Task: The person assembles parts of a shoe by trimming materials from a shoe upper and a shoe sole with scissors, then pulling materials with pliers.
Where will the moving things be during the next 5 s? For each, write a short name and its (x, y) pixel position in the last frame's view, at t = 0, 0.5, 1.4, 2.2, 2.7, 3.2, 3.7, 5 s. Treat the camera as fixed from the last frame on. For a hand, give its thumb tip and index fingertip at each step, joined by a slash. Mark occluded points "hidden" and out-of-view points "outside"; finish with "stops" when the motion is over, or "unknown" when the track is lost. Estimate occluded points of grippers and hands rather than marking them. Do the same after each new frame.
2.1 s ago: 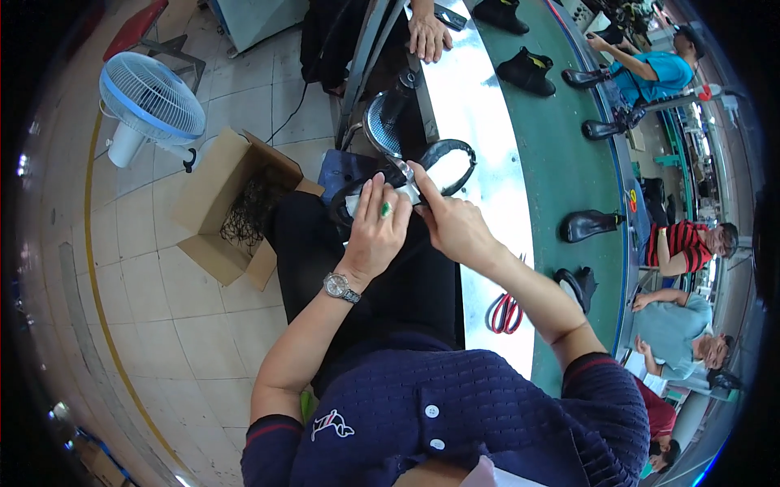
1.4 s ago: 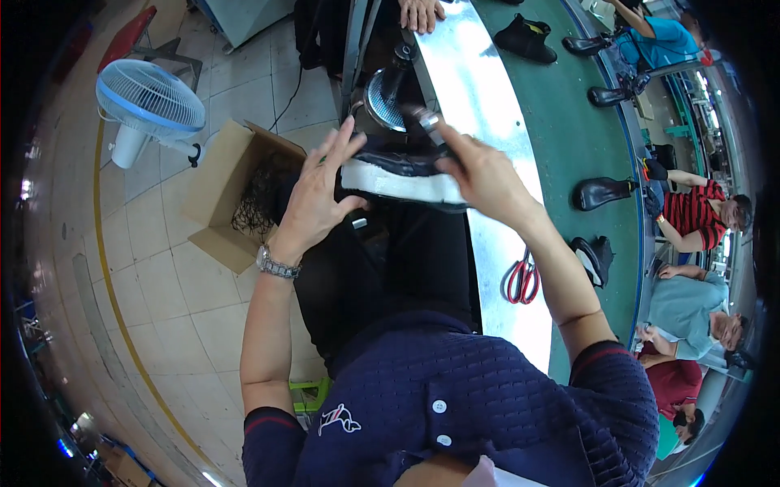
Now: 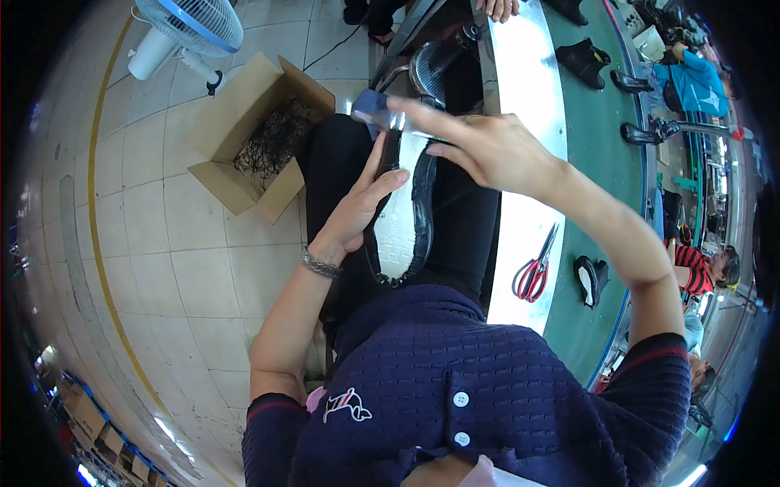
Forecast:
black leather ankle boot: (401, 205) (401, 203) (405, 197) (407, 191) (397, 199) (413, 200) (440, 237) (432, 228)
green-handled lasting pliers: (402, 124) (412, 154) (387, 186) (379, 249) (380, 163) (521, 195) (461, 291) (444, 263)
left hand: (401, 171)/(383, 135) (403, 194)/(384, 143) (382, 215)/(379, 185) (404, 265)/(370, 184) (396, 257)/(377, 189) (426, 218)/(404, 159) (424, 289)/(415, 185) (440, 194)/(432, 200)
right hand: (435, 157)/(398, 106) (430, 183)/(394, 136) (436, 222)/(384, 175) (434, 256)/(376, 240) (434, 183)/(400, 137) (558, 204)/(532, 191) (481, 274)/(463, 300) (457, 263)/(476, 291)

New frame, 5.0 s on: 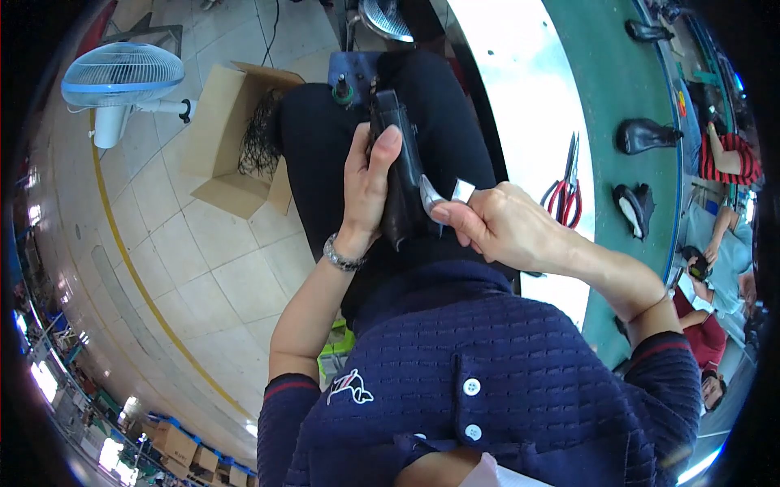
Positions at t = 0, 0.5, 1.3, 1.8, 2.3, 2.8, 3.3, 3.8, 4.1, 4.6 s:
black leather ankle boot: (400, 174) (421, 198) (426, 187) (429, 188) (470, 196) (458, 235) (471, 216) (471, 195) (521, 188) (516, 165)
green-handled lasting pliers: (453, 207) (473, 229) (478, 236) (519, 151) (540, 176) stops
left hand: (390, 131)/(394, 140) (414, 156)/(410, 155) (412, 144)/(411, 145) (411, 160)/(411, 137) (487, 211)/(453, 162) (417, 169)/(449, 177) (431, 127)/(484, 145) (254, 209)/(291, 63) (505, 287)/(554, 275) (524, 255)/(568, 218)
right hand: (442, 209)/(484, 238) (452, 223)/(508, 261) (479, 239)/(511, 264) (520, 174)/(526, 149) (480, 228)/(508, 238) (471, 291)/(484, 267) (459, 285)/(493, 207) (580, 189)/(540, 152) (545, 101)/(498, 82) (517, 86)/(482, 82)

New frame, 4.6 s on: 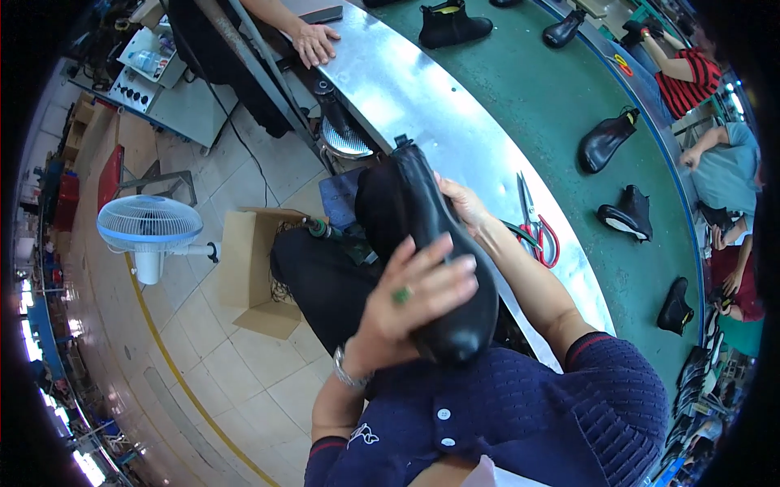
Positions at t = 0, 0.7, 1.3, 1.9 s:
black leather ankle boot: (441, 250) (402, 195) (389, 200) (428, 189)
left hand: (454, 322)/(469, 281) (327, 126)/(378, 124) (361, 188)/(354, 141) (393, 273)/(344, 172)
right hand: (435, 177)/(410, 187) (439, 245)/(411, 260) (440, 234)/(416, 242) (463, 193)/(466, 175)

